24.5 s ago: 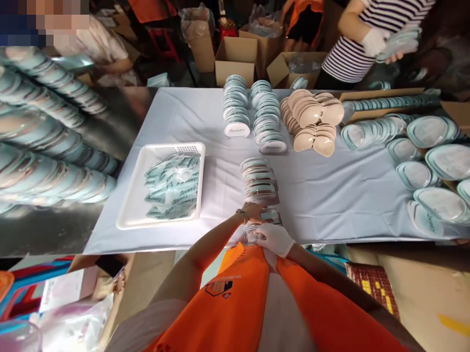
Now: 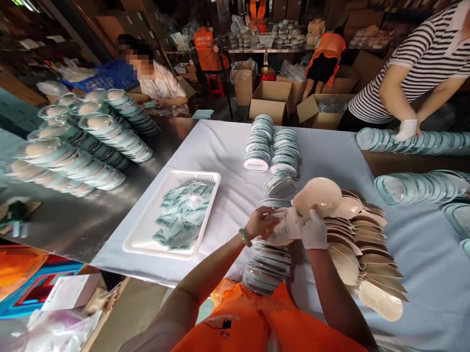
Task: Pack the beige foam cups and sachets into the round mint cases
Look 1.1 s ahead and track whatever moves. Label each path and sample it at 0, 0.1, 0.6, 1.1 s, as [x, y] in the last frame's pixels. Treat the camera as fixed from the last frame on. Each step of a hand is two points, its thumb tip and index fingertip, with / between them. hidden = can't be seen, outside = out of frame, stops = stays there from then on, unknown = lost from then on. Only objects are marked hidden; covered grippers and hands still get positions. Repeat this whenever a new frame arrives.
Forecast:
bunch of beige foam cups: hidden [281, 225] [315, 203] [321, 195]
round mint case with clear cover: [283, 227] [270, 234] [283, 187] [282, 191]
left hand: [279, 222]/[273, 219] [279, 214]/[274, 211] [287, 183]/[283, 178] [281, 193]/[280, 194]

